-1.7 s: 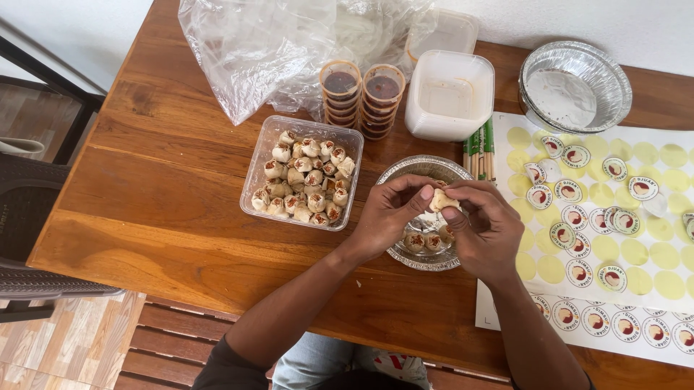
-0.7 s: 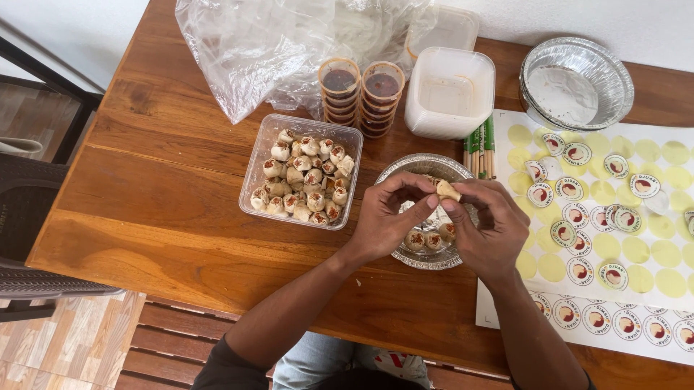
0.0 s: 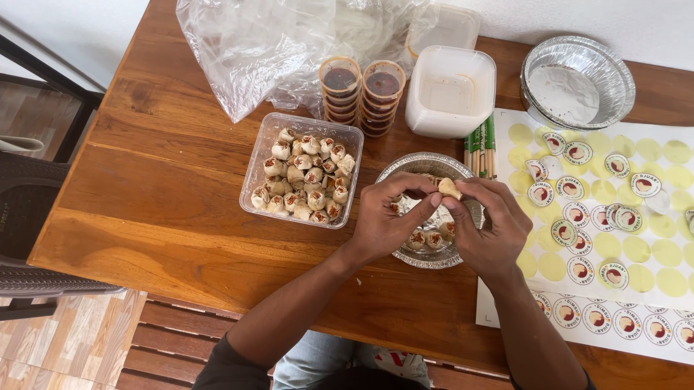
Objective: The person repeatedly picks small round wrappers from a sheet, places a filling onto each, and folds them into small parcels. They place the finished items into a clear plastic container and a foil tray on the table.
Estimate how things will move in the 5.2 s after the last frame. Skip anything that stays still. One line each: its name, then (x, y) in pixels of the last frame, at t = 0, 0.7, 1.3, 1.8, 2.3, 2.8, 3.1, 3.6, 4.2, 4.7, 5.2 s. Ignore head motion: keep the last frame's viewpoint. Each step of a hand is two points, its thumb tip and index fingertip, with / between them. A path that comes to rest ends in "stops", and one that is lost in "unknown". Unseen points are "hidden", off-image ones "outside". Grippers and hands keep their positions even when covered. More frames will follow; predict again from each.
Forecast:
small pale dumpling with red topping: (449, 188) (448, 188) (447, 195) (444, 196) (440, 194) (438, 196) (438, 198) (438, 203) (442, 204) (442, 203) (450, 197)
left hand: (441, 195)/(436, 188) (431, 192)/(432, 195) (439, 188)/(446, 173) (435, 187)/(443, 175) (435, 184)/(442, 174) (434, 186)/(440, 177) (425, 178)/(439, 175) (432, 184)/(450, 181) (433, 185)/(451, 183) (432, 188)/(449, 185) (452, 213)/(454, 179)
right hand: (447, 194)/(461, 182) (449, 193)/(456, 182) (446, 202)/(454, 185) (444, 202)/(448, 191) (445, 201)/(444, 197) (446, 202)/(442, 202) (443, 204)/(451, 199) (442, 210)/(450, 204) (447, 211)/(455, 198) (446, 209)/(452, 193) (458, 196)/(460, 183)

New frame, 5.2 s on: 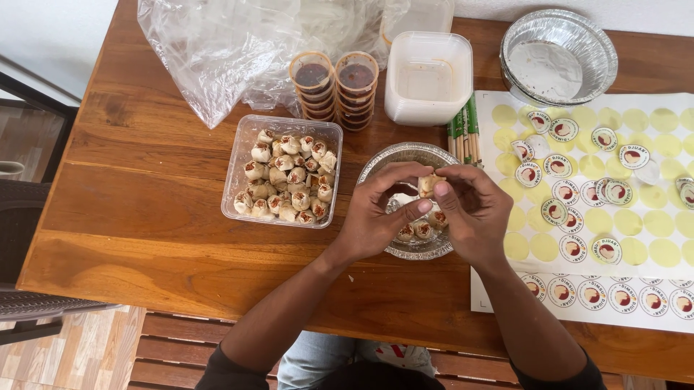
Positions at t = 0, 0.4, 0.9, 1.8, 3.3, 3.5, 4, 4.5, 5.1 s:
small pale dumpling with red topping: (429, 186) (420, 180) (417, 183) (413, 180) (418, 188) stops
left hand: (432, 202)/(430, 167) (416, 188)/(417, 164) (418, 184)/(419, 164) (405, 180)/(412, 168) (427, 192)/(425, 172) (424, 188)/(424, 171) stops
right hand: (438, 184)/(439, 171) (423, 197)/(430, 168) (418, 195)/(427, 171) (412, 198)/(419, 185) (393, 228)/(423, 239) stops

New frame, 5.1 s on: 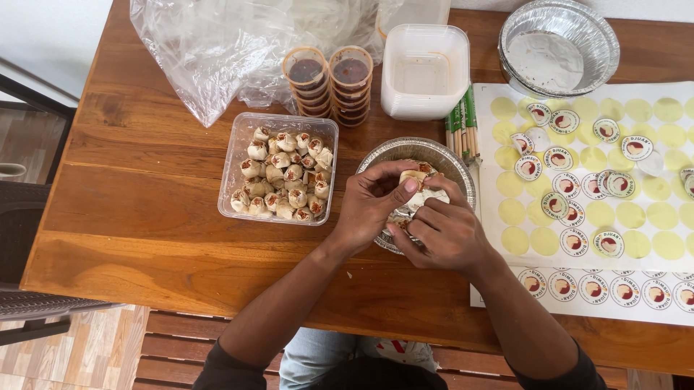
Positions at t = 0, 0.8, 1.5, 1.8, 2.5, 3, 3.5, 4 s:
left hand: (420, 182)/(418, 165) (421, 181)/(419, 164) (417, 179)/(415, 164) (418, 179)/(415, 163) (414, 177)/(415, 162) (400, 172)/(401, 165) (397, 168)/(405, 164) (399, 174)/(404, 163)
right hand: (391, 222)/(416, 236) (393, 223)/(416, 238) (392, 224)/(415, 241) (389, 224)/(414, 240) (392, 222)/(414, 237) (412, 208)/(418, 204) (423, 185)/(427, 175) (412, 192)/(421, 168)

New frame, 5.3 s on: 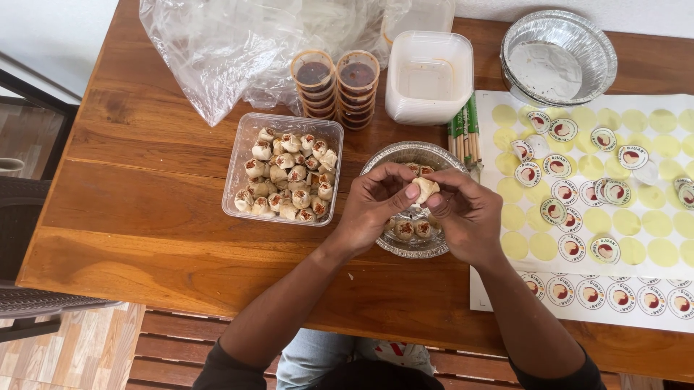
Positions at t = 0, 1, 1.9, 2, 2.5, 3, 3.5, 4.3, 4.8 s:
left hand: (419, 190)/(417, 177) (414, 177)/(418, 164) (412, 176)/(420, 163) (411, 175)/(418, 163) (412, 175)/(418, 166) (414, 184)/(418, 170) (414, 187)/(423, 168) (418, 191)/(419, 183) (418, 185)/(421, 178)
right hand: (431, 195)/(430, 179) (420, 191)/(422, 169) (421, 193)/(428, 174) (416, 195)/(425, 169) (423, 192)/(427, 174) (428, 197)/(428, 179) (429, 204)/(426, 188) (434, 200)/(432, 183) (433, 194)/(433, 177)

